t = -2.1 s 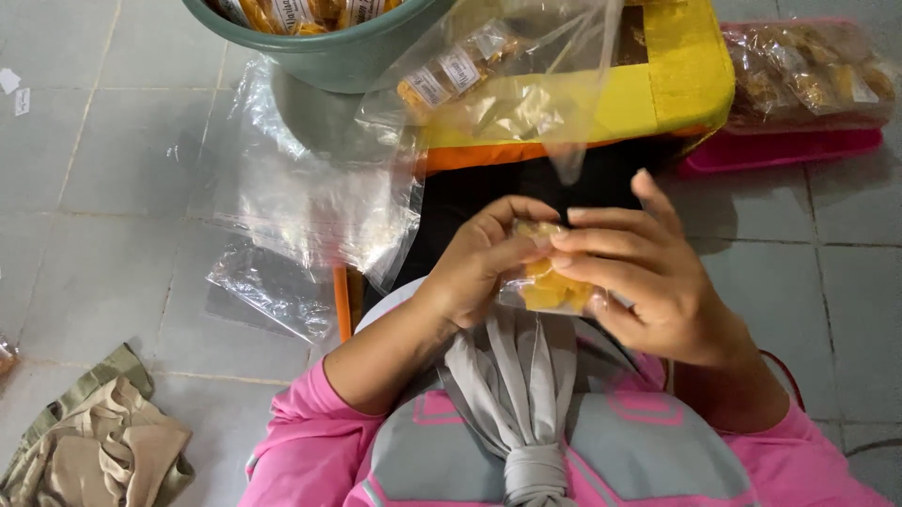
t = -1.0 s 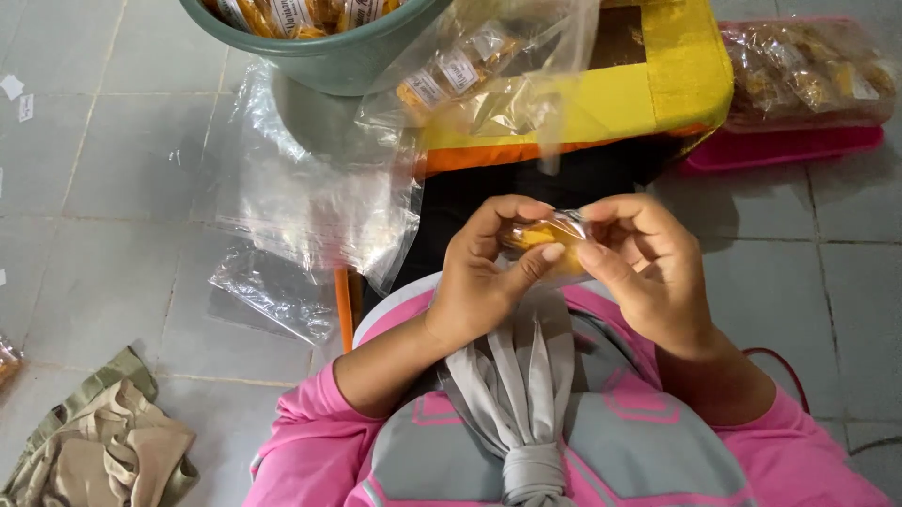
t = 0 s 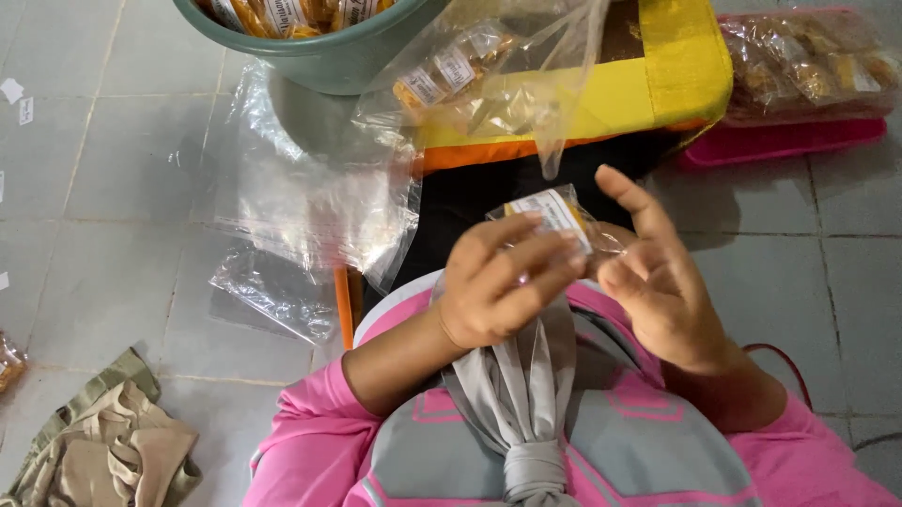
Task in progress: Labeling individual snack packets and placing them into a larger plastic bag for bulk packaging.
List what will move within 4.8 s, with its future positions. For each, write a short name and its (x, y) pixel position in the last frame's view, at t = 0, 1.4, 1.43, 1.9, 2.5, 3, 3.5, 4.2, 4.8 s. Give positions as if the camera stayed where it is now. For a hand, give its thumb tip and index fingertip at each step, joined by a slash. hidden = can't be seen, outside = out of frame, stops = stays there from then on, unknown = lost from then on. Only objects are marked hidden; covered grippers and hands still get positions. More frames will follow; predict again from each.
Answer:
labeled yellow snack packet: (547, 223) (446, 151) (440, 148) (391, 145) (377, 120) (386, 129) stops
labeled yellow snack packet: hidden hidden hidden hidden hidden hidden hidden outside (552, 274)
large clear plastic bag: (500, 73) (564, 108) (565, 108) (547, 127) (538, 120) (530, 135) (547, 131) stops
left hand: (572, 265)/(577, 256) (599, 269)/(599, 206) (601, 273)/(605, 210) (605, 293)/(614, 227) (598, 281)/(604, 217) (598, 275)/(617, 250) (370, 7)/outside outside (521, 249)/(542, 192)
right hand: (605, 270)/(607, 179) (510, 145)/(494, 129) (502, 141)/(486, 127) (430, 141)/(412, 122) (450, 147)/(416, 133) (468, 157)/(436, 116) (622, 204)/(606, 148) (718, 217)/(749, 137) (607, 240)/(615, 174)

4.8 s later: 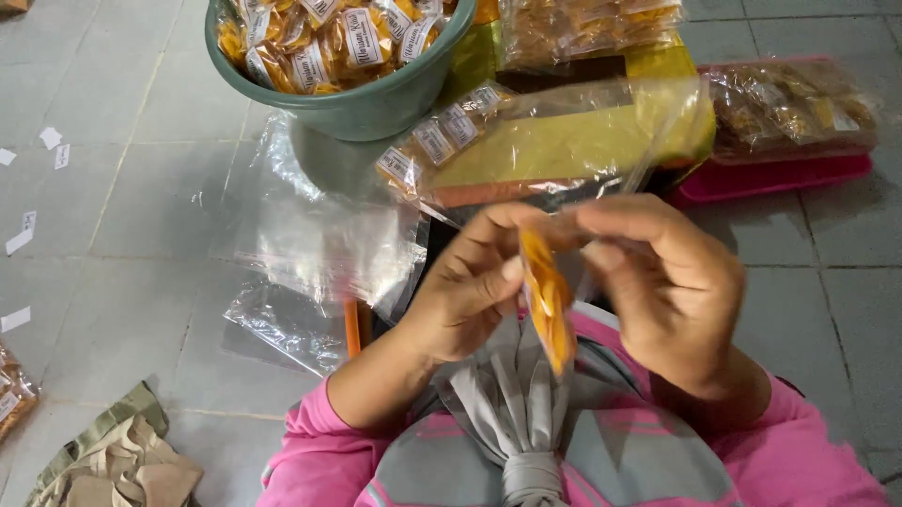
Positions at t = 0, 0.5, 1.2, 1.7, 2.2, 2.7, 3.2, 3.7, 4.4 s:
labeled yellow snack packet: (547, 293) (554, 302) (538, 298) (533, 282) (539, 286) (542, 289) (524, 303) (497, 312) (491, 298)
left hand: (519, 271)/(537, 221) (552, 300)/(576, 288) (516, 269)/(513, 269) (502, 263)/(502, 252) (518, 265)/(530, 249) (528, 265)/(543, 252) (522, 279)/(528, 263) (534, 291)/(534, 279) (504, 297)/(538, 221)
right hand: (593, 262)/(597, 204) (599, 259)/(630, 216) (584, 276)/(570, 249) (569, 269)/(565, 253) (571, 257)/(569, 255) (565, 277)/(568, 255) (557, 296)/(558, 269) (557, 293)/(560, 281) (565, 271)/(553, 267)

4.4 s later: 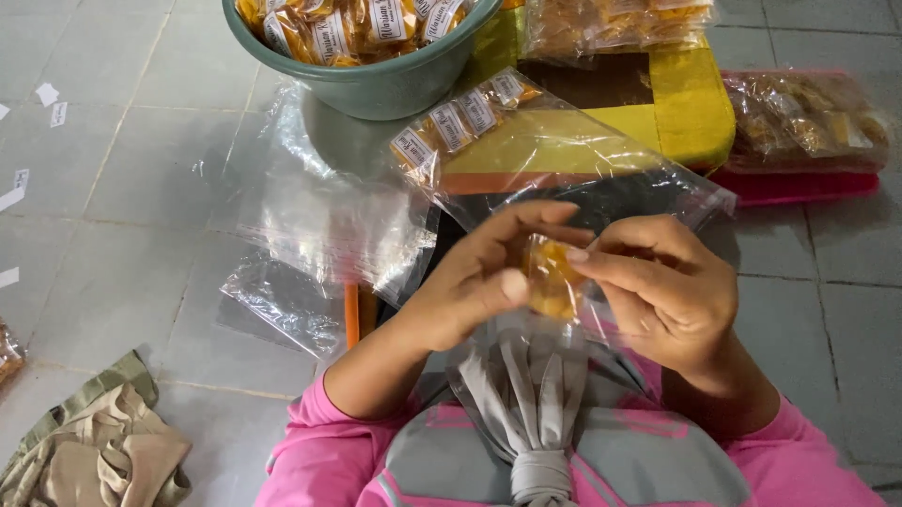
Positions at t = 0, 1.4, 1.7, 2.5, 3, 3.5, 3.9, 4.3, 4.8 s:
labeled yellow snack packet: (554, 277) (836, 223) (744, 247) (544, 121) (540, 119) (555, 94) stops
large clear plastic bag: (555, 166) (555, 166) (582, 172) (566, 172) (564, 173) (583, 162) (579, 157) (589, 154) (577, 153)
left hand: (530, 284)/(565, 210) (633, 361)/(657, 297) (634, 354)/(643, 271) (637, 374)/(652, 270) (636, 378)/(653, 276) (633, 367)/(661, 277) (519, 187)/(498, 109) (426, 64)/(394, 37) (441, 71)/(393, 36)
right hand: (587, 263)/(577, 258) (850, 252)/(850, 227) (751, 263)/(768, 214) (545, 124)/(541, 108) (534, 167)/(539, 158) (552, 142)/(547, 103) (608, 190)/(606, 159) (684, 236)/(670, 197) (638, 256)/(641, 238)

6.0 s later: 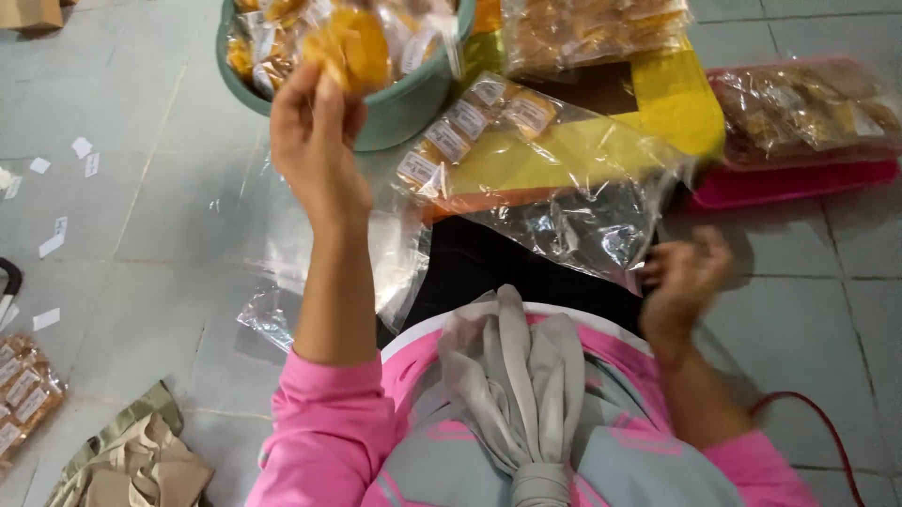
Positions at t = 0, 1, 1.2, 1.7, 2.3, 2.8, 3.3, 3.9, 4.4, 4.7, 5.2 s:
labeled yellow snack packet: (350, 51) (522, 262) (514, 326) (503, 305) (506, 337) (507, 305) (518, 289) (502, 259) (508, 252) (488, 237) (471, 252)
left hand: (328, 87)/(319, 68) (469, 303)/(442, 209) (501, 327)/(484, 292) (486, 273)/(487, 279) (509, 326)/(494, 316) (497, 285)/(492, 285) (518, 320)/(517, 239) (516, 287)/(503, 256) (502, 280)/(489, 222) (417, 211)/(501, 213) (474, 274)/(441, 173)
right hand: (689, 250)/(704, 232) (521, 243)/(521, 243) (488, 292)/(513, 296) (511, 275)/(498, 273) (499, 313)/(531, 312) (501, 306)/(499, 255) (509, 280)/(534, 279) (579, 259)/(590, 215) (578, 251)/(582, 246) (553, 273)/(556, 267) (580, 330)/(539, 273)

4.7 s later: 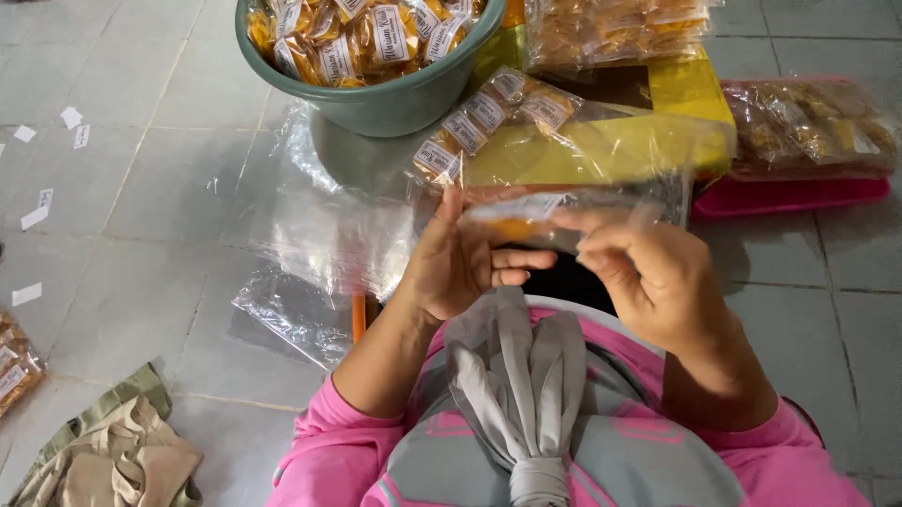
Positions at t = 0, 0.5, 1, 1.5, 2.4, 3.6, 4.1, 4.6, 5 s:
labeled yellow snack packet: (516, 217) (500, 229) (507, 233) (505, 227) (503, 230) (548, 262) (544, 246) (551, 245) (545, 229)
left hand: (445, 188)/(525, 197) (501, 252)/(473, 151) (512, 251)/(469, 147) (506, 237)/(466, 149) (505, 235)/(466, 153) (539, 248)/(534, 214) (529, 236)/(528, 221) (534, 254)/(523, 248) (531, 243)/(528, 236)
right hand: (583, 253)/(587, 246) (605, 310)/(569, 251) (586, 301)/(558, 250) (573, 298)/(551, 239) (578, 293)/(550, 257) (557, 225)/(550, 233) (569, 226)/(563, 233) (583, 229)/(572, 234) (577, 229)/(568, 236)

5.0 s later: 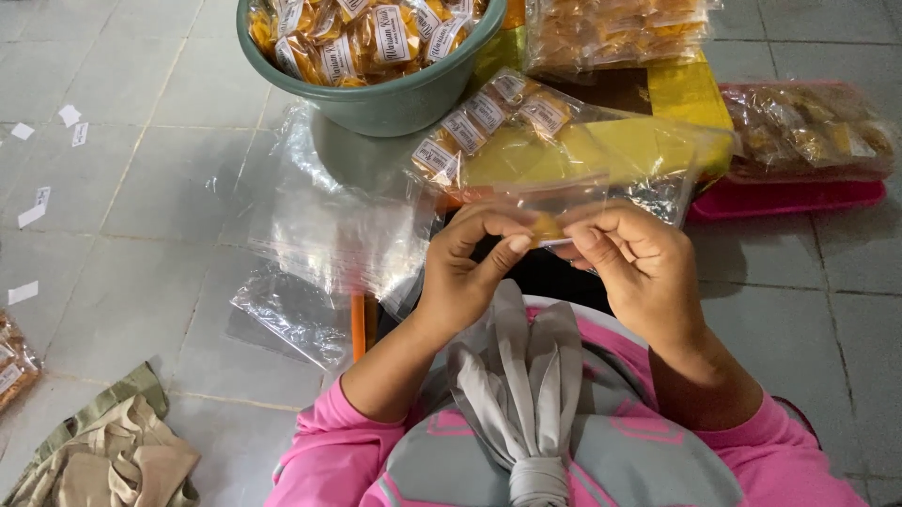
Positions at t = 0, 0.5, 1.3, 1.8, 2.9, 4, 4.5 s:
labeled yellow snack packet: (547, 228) (545, 212) (543, 217) (556, 226) (738, 191) (519, 127) (519, 120)
left hand: (533, 242)/(531, 235) (536, 237)/(529, 237) (538, 234)/(498, 195) (501, 231)/(514, 178) (627, 322)/(635, 262) (634, 347)/(635, 258) (631, 342)/(649, 280)
right hand: (579, 229)/(570, 235) (575, 223)/(578, 227) (567, 236)/(599, 213) (568, 245)/(573, 241) (763, 230)/(767, 203) (517, 130)/(539, 118) (574, 204)/(569, 170)

